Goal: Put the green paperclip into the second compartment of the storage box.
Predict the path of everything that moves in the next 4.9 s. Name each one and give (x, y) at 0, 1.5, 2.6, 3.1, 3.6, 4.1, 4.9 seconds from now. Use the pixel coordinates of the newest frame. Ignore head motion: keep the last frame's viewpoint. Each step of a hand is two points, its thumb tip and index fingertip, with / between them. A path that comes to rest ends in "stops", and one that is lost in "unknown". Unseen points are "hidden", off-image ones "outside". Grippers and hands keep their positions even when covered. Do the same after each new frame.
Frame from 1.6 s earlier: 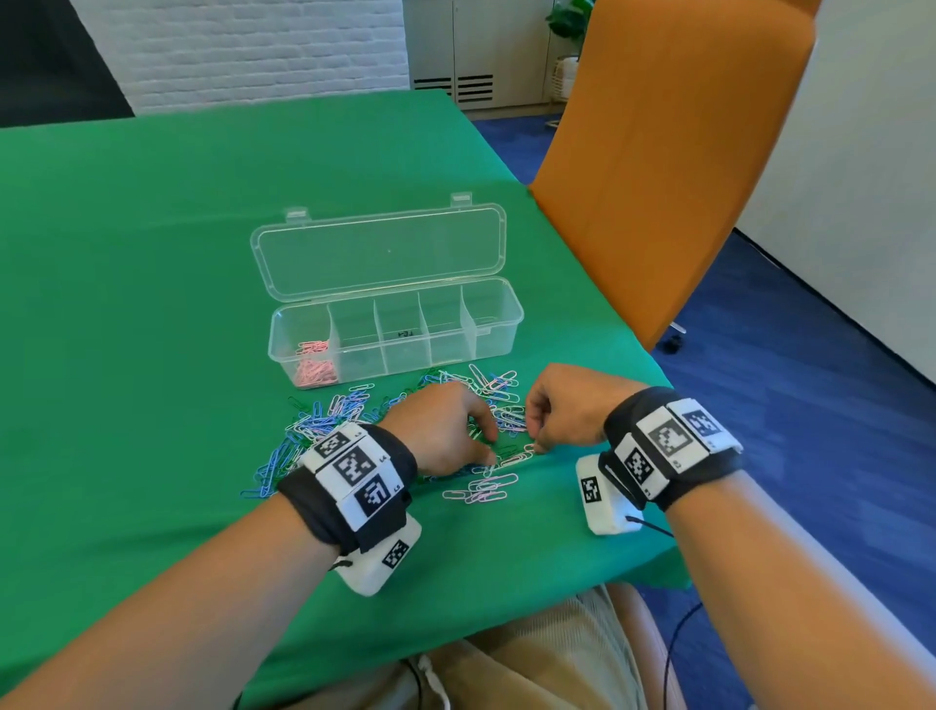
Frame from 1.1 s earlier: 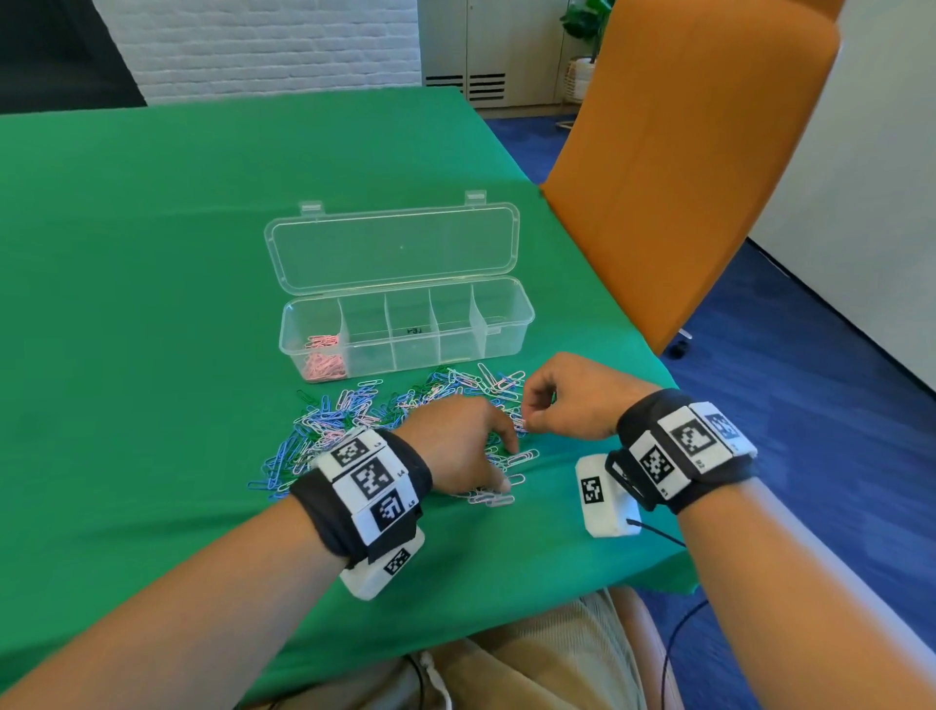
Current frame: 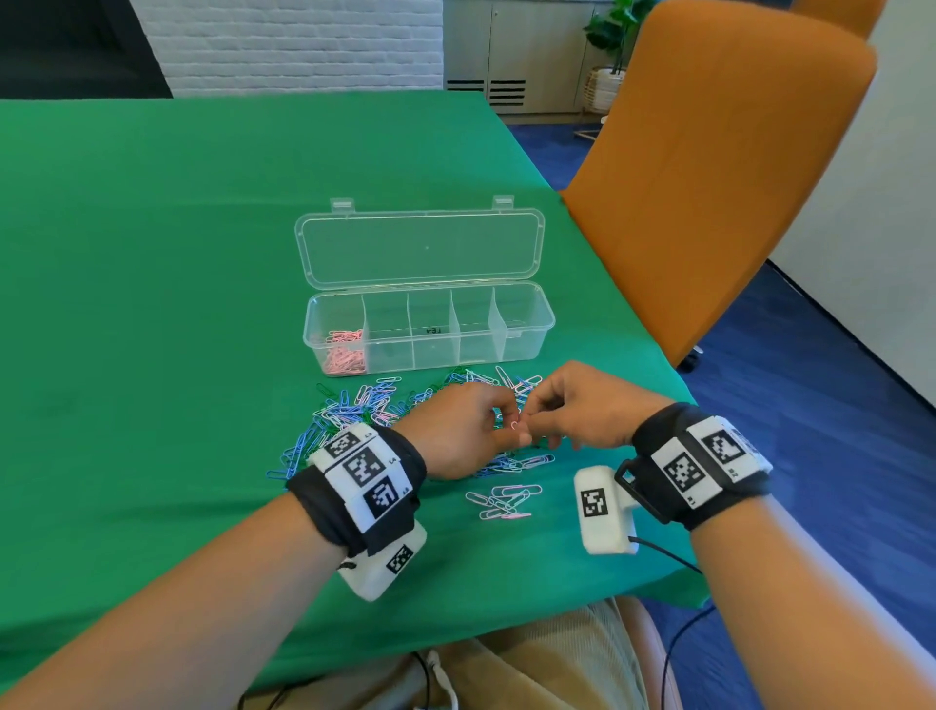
bunch of pink paperclips: hidden (425, 444) (316, 290) hidden hidden hidden hidden
left hand: (534, 434)/(512, 431) (429, 396)/(455, 413) (286, 231)/(328, 260) (315, 242)/(329, 257) (440, 427)/(439, 419) (417, 435)/(419, 423) (433, 408)/(432, 400)
right hand: (522, 433)/(528, 441) (474, 394)/(477, 392) (472, 380)/(482, 385) (476, 386)/(485, 391) (446, 418)/(445, 416) (450, 412)/(454, 419) (472, 405)/(465, 399)

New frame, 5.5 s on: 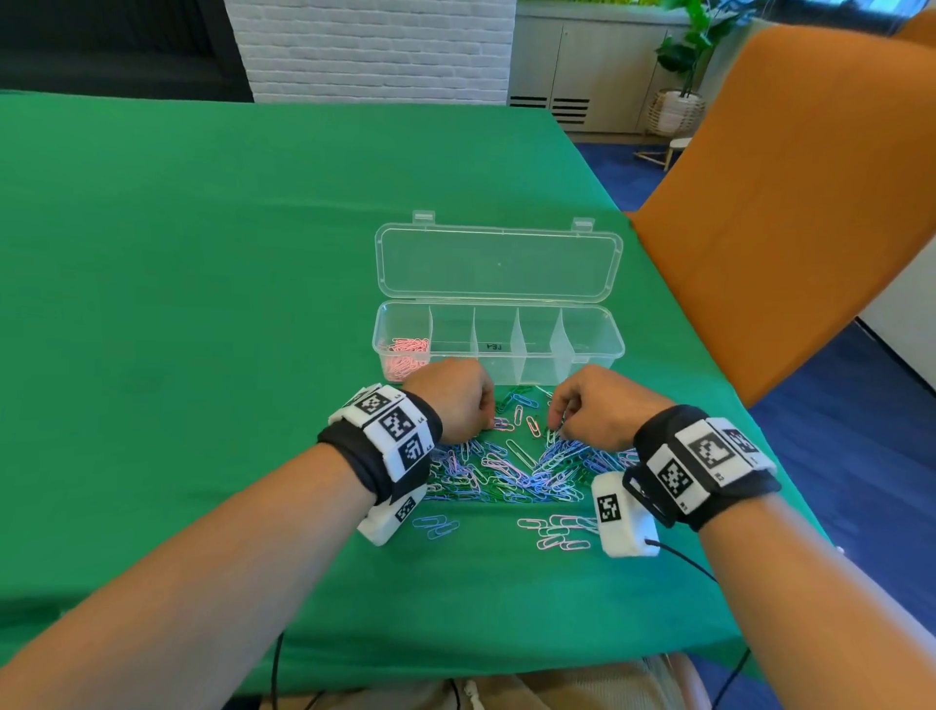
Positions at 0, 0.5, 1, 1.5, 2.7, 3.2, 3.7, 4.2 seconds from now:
pink paperclip: (534, 426) (543, 425) (552, 425) (557, 404) hidden hidden hidden hidden
left hand: (495, 418)/(492, 424) (470, 401)/(486, 408) (504, 435)/(507, 423) (501, 419)/(510, 421) (602, 457)/(606, 443) (610, 416)/(594, 426) (593, 396)/(597, 420) (581, 390)/(595, 415)
right hand: (569, 427)/(554, 435) (540, 424)/(543, 432) (560, 420)/(554, 417) (564, 400)/(564, 398) (637, 468)/(641, 463) (633, 469)/(648, 471) (632, 476)/(643, 472) (590, 411)/(600, 416)

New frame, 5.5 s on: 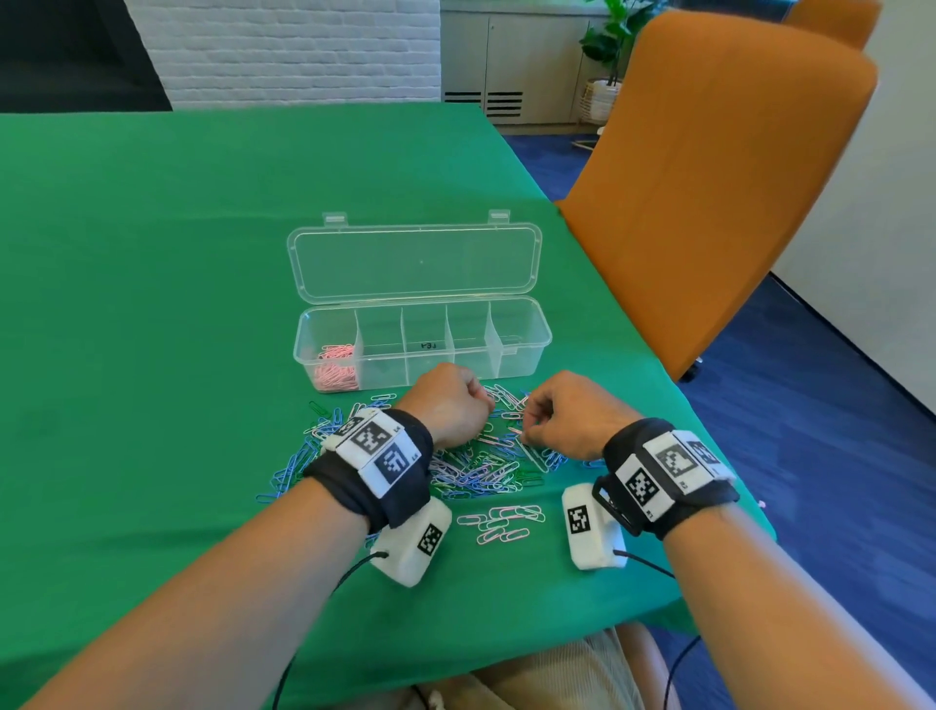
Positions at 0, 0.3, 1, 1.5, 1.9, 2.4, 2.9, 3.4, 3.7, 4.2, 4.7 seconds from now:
pink paperclip: hidden hidden (524, 397) (532, 401) (467, 386) hidden hidden hidden hidden hidden hidden
left hand: (493, 398)/(486, 409) (499, 387)/(501, 407) (515, 387)/(523, 395) (539, 400)/(525, 401) (450, 373)/(449, 388) (384, 380)/(441, 409) (421, 390)/(428, 411) (428, 455)/(433, 448) (446, 445)/(448, 445) (472, 481)/(471, 468) (427, 399)/(429, 400)
right hand: (519, 436)/(531, 438) (530, 415)/(538, 423) (527, 395)/(524, 392) (533, 404)/(542, 405) (520, 378)/(532, 393) (438, 385)/(446, 406) (475, 409)/(478, 417) (463, 476)/(456, 461) (460, 426)/(457, 422) (513, 464)/(495, 438) (473, 478)/(470, 463)

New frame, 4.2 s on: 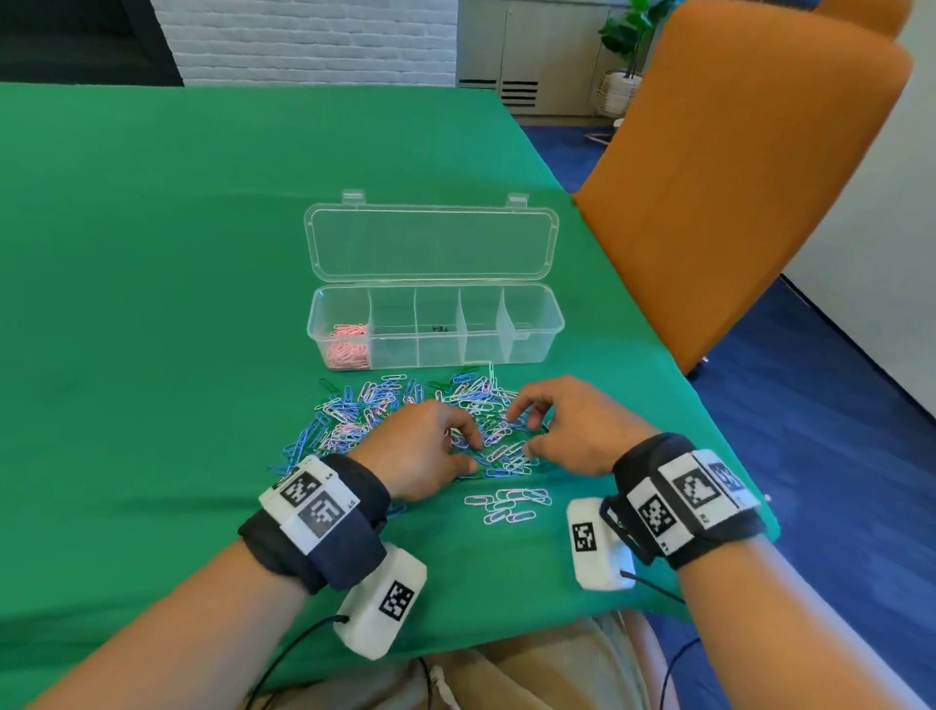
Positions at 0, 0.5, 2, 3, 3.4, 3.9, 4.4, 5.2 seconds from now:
left hand: (481, 462)/(481, 449) (440, 378)/(442, 379) (354, 470)/(346, 459) (317, 441)/(314, 436) (312, 394)/(307, 405) (330, 368)/(323, 395) (344, 438)/(345, 422) (330, 421)/(325, 430)
right hand: (523, 447)/(506, 421) (483, 459)/(479, 444) (366, 471)/(363, 457) (366, 442)/(351, 439) (373, 451)/(371, 462) (347, 383)/(357, 389) (368, 427)/(373, 426) (385, 433)/(389, 438)

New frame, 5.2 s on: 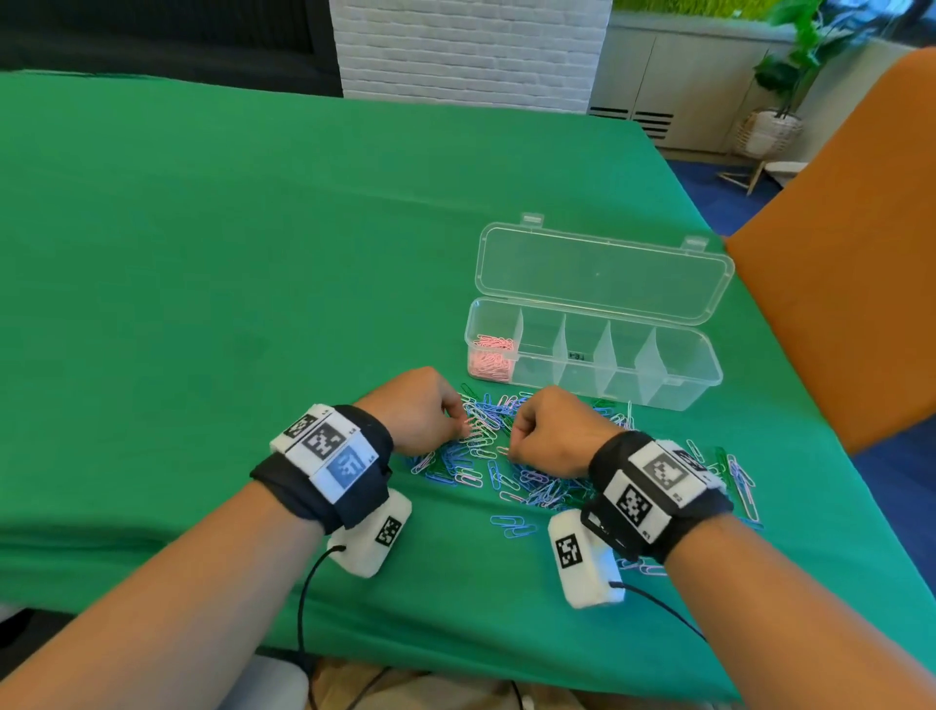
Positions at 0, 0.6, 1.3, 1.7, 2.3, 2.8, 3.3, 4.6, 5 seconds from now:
bunch of pink paperclips: hidden (460, 393) hidden hidden hidden hidden (492, 393) hidden (503, 406)
left hand: (472, 426)/(466, 434) (475, 367)/(482, 381) (488, 431)/(491, 417) (524, 419)/(523, 419) (505, 425)/(504, 409) (528, 399)/(520, 410) (511, 370)/(511, 372) (590, 437)/(577, 439) (523, 384)/(515, 392)
right hand: (519, 450)/(522, 456) (466, 375)/(466, 369) (531, 437)/(532, 420) (532, 415)/(526, 416) (537, 429)/(534, 429) (548, 416)/(549, 414) (569, 417)/(571, 418) (585, 432)/(586, 437) (595, 430)/(597, 434)

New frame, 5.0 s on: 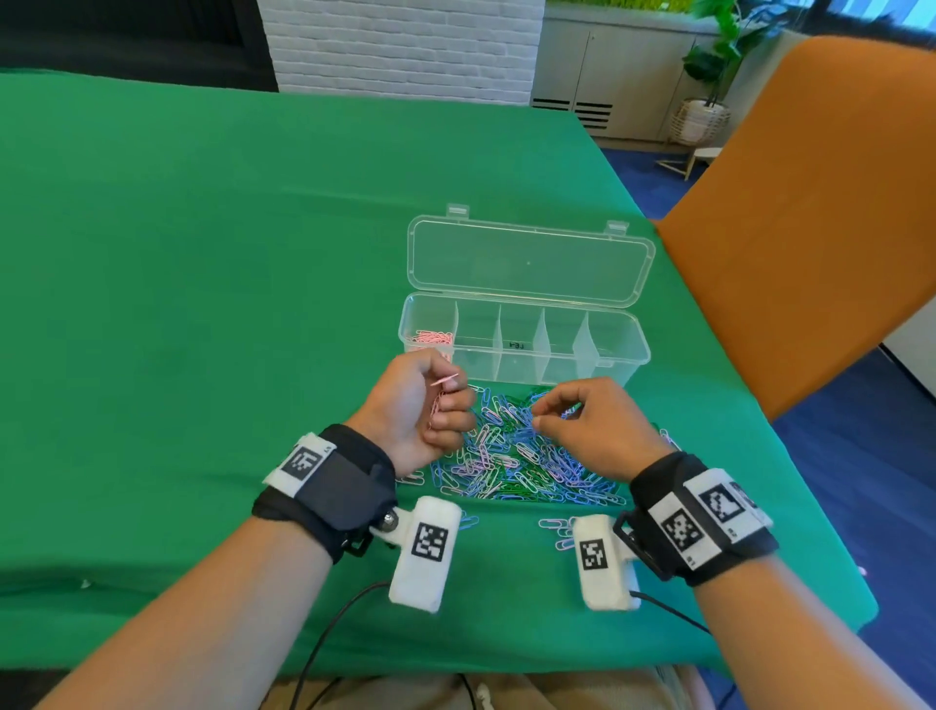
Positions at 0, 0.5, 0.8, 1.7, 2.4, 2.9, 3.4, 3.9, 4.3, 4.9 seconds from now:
bunch of pink paperclips: (436, 401) (477, 435) hidden hidden (412, 344) (394, 295) hidden hidden hidden hidden
left hand: (457, 377)/(446, 386) (507, 416)/(518, 429) (518, 427)/(525, 435) (440, 345)/(442, 364) (369, 290)/(444, 307) (347, 238)/(410, 255) (401, 233)/(437, 262) (417, 218)/(460, 249) (419, 332)/(421, 334) (371, 425)/(356, 418)
right hand: (533, 417)/(534, 421) (538, 470)/(540, 462) (551, 448)/(539, 443) (539, 452)/(532, 418) (516, 463)/(507, 421) (515, 459)/(509, 415) (519, 456)/(515, 415) (521, 452)/(521, 426) (508, 415)/(507, 403) (440, 463)/(428, 405)

